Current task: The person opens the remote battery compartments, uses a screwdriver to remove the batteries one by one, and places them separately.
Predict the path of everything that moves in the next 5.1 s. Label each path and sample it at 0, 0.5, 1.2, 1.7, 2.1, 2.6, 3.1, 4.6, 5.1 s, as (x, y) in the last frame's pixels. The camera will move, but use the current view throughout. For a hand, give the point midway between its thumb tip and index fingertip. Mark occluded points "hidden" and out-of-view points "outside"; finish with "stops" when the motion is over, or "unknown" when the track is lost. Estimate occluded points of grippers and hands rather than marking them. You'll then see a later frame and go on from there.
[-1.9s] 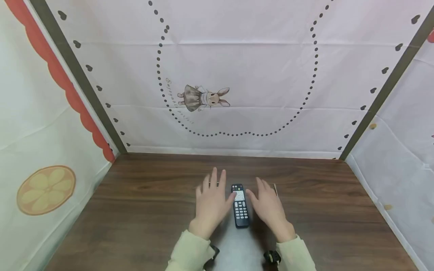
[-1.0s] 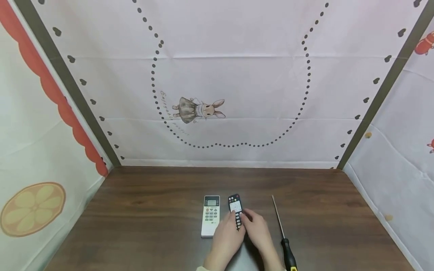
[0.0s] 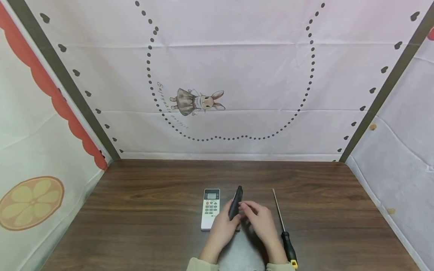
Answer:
black remote control: (235, 204) (237, 203) (234, 200) (232, 200) (230, 199) (230, 199) (228, 199) (229, 201) (228, 195)
black battery cover: hidden (233, 213) (236, 212) (236, 211) (236, 214) (236, 219) (248, 221) (252, 219) (252, 219)
left hand: (229, 205) (230, 202) (231, 200) (228, 199) (226, 198) (223, 197) (222, 198) (216, 192) (213, 189)
right hand: (233, 201) (235, 202) (235, 202) (231, 207) (230, 209) (231, 209) (239, 207) (265, 216) (273, 228)

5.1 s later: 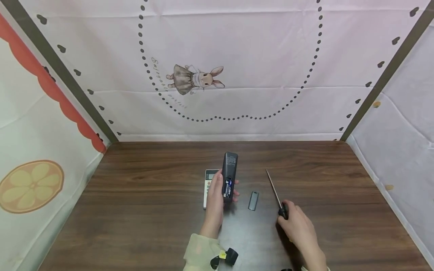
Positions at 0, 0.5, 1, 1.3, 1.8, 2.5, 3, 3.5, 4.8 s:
black remote control: (229, 177) (227, 177) (222, 176) (216, 174) (214, 173) (214, 173) (213, 174) (211, 176) (208, 176)
screwdriver with black and yellow handle: (281, 209) (285, 193) (271, 178) (270, 180) (265, 190) (265, 188) (265, 186) (261, 188) (256, 195)
left hand: (213, 171) (211, 170) (208, 171) (202, 169) (202, 170) (204, 170) (206, 172) (206, 176) (205, 177)
right hand: (273, 208) (276, 194) (262, 181) (260, 184) (255, 195) (255, 193) (254, 193) (250, 195) (244, 200)

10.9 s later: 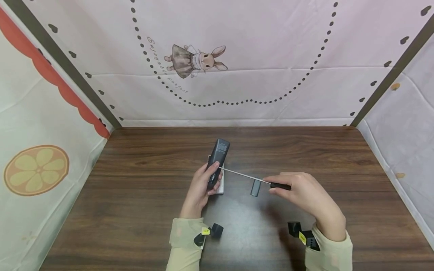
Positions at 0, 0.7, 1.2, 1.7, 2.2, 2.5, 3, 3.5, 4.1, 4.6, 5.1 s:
screwdriver with black and yellow handle: (271, 184) (271, 181) (269, 180) (271, 179) (270, 180) (269, 181) (269, 181) (269, 181) (264, 189) stops

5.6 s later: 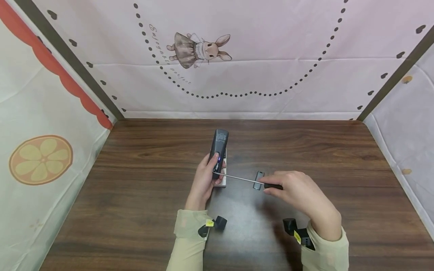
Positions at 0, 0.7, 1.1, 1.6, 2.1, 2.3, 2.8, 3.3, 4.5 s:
screwdriver with black and yellow handle: (264, 184) (258, 182) (258, 181) (264, 175) (266, 182) (265, 183) (259, 183) (245, 181) (252, 185)
right hand: (252, 186) (245, 184) (246, 178) (252, 177) (254, 185) (254, 186) (249, 186) (248, 182) (246, 186)

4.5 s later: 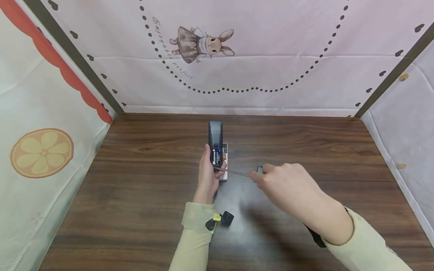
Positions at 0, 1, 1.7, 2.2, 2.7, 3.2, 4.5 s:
screwdriver with black and yellow handle: (255, 178) (259, 186) (262, 186) (259, 186) (259, 194) (257, 198) (257, 197)
right hand: (249, 180) (248, 188) (252, 188) (251, 185) (251, 193) (243, 196) (242, 196)

